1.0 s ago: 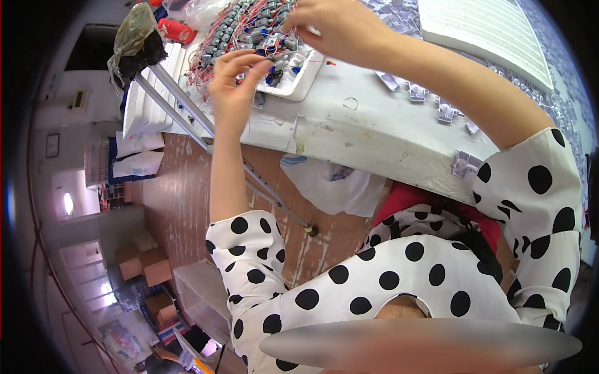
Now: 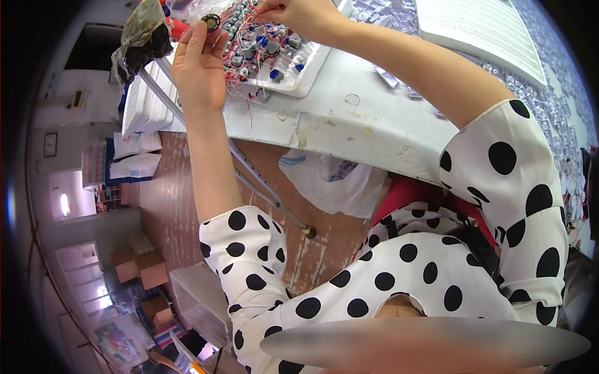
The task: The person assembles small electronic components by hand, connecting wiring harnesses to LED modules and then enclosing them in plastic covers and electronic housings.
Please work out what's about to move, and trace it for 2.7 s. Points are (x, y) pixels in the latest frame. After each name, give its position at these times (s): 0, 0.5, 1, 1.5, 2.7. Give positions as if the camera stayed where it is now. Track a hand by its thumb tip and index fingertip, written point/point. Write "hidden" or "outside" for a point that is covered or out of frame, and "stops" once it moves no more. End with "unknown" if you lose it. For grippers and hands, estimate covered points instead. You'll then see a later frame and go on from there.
small round speaker module with red and white wires: (212, 22) (270, 56) (278, 38) (275, 32) (265, 43)
left hand: (195, 27)/(200, 19) (272, 70)/(277, 54) (265, 49)/(267, 37) (260, 50)/(265, 36) (255, 55)/(262, 40)
right hand: (269, 18)/(270, 14) (272, 33)/(271, 34) (278, 20)/(275, 24) (273, 15)/(271, 20) (272, 25)/(268, 28)

